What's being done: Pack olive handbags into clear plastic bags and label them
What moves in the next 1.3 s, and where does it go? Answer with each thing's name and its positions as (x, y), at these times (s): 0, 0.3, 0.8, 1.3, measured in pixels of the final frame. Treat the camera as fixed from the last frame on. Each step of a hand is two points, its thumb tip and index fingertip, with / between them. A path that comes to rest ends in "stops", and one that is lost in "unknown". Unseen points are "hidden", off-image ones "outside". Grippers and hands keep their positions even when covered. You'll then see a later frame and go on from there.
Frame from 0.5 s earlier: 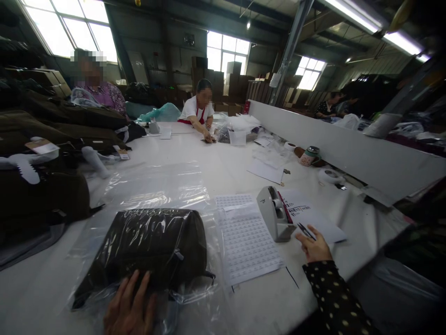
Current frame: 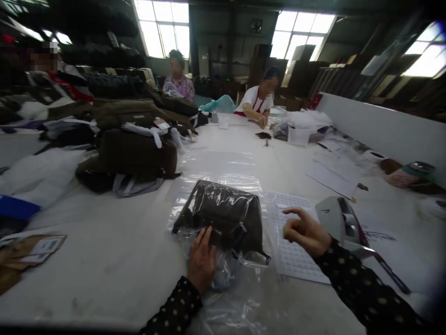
left hand: (211, 247)/(209, 230) (211, 249)/(201, 232) (210, 328)/(224, 316) outside/(215, 314)
right hand: (287, 233)/(286, 217) (210, 234)/(207, 217) (282, 272)/(271, 282) (269, 263)/(273, 253)

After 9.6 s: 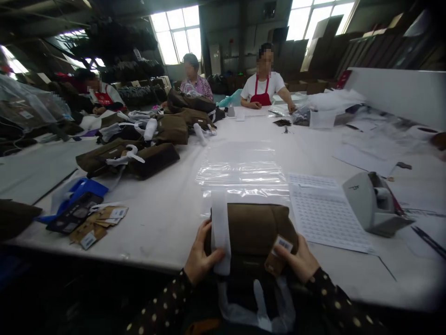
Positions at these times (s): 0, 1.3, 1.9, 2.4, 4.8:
olive handbag with wrapped handles and tag: (251, 238) (245, 211) (245, 211) (245, 211) (241, 227)
clear plastic bag: (242, 172) (243, 164) (240, 166) (239, 166) (240, 224)
left hand: (221, 248)/(213, 222) (215, 187)/(214, 189) (227, 183)/(225, 175) (222, 177)/(212, 178) (190, 243)/(182, 223)
right hand: (275, 242)/(285, 228) (282, 189)/(282, 191) (259, 177)/(265, 173) (271, 186)/(271, 185) (303, 268)/(312, 257)

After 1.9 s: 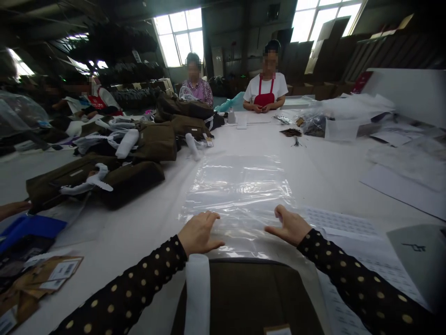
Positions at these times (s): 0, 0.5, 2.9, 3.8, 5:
olive handbag with wrapped handles and tag: (247, 302) (247, 302) outside outside hidden
clear plastic bag: (240, 207) (239, 205) outside (236, 312) hidden
left hand: (219, 235)/(218, 219) (213, 223)/(199, 224) outside outside unknown
right hand: (268, 223)/(276, 217) (285, 236)/(285, 234) outside outside unknown

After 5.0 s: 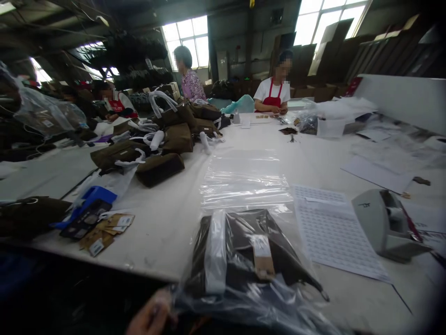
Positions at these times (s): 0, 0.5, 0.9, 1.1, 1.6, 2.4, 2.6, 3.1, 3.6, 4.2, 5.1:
olive handbag with wrapped handles and tag: hidden (273, 248) (254, 222) (256, 219) (252, 201) (244, 207) (244, 198) stops
clear plastic bag: hidden (278, 220) (262, 199) (260, 197) (256, 186) (244, 228) (240, 224) stops
small white label sheet: (322, 203) (322, 203) (322, 203) (322, 203) (322, 203) (322, 203) (322, 203) (322, 203) (329, 202) (331, 203) (344, 201)

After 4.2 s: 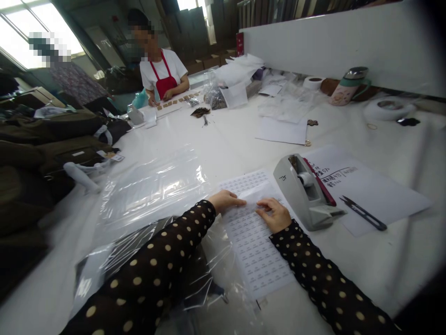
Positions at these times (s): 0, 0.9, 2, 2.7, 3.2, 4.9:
olive handbag with wrapped handles and tag: (132, 265) (132, 265) (132, 265) (132, 265) (132, 265) (137, 311)
clear plastic bag: (164, 284) (164, 284) (164, 284) (164, 284) (164, 284) (183, 305)
left hand: (247, 205)/(241, 203) (257, 214)/(255, 207) (253, 216)/(254, 208) (255, 217)/(254, 210) (246, 213)/(251, 208) outside/(72, 328)
right hand: (257, 209)/(256, 204) (255, 217)/(253, 214) (252, 217)/(252, 219) (254, 217)/(255, 221) (253, 220)/(255, 223) unknown

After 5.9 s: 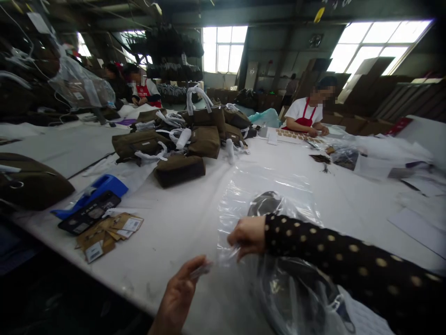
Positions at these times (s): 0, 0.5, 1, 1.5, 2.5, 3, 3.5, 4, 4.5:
olive handbag with wrapped handles and tag: (282, 242) (285, 270) (303, 285) (326, 225) (291, 252) (284, 244) (279, 241) (282, 243) (287, 246)
clear plastic bag: (275, 265) (291, 253) (317, 268) (327, 224) (285, 280) (276, 274) (269, 259) (272, 261) (280, 271)
left hand: (193, 281)/(207, 261) (237, 274)/(228, 215) (242, 207)/(242, 209) (256, 205)/(255, 210) (279, 259)/(278, 260) (287, 270)/(290, 259) (288, 268)/(289, 256) (293, 269)/(290, 252) (291, 271)/(287, 252)
right hand: (239, 258)/(244, 253) (428, 268)/(405, 277) outside unknown

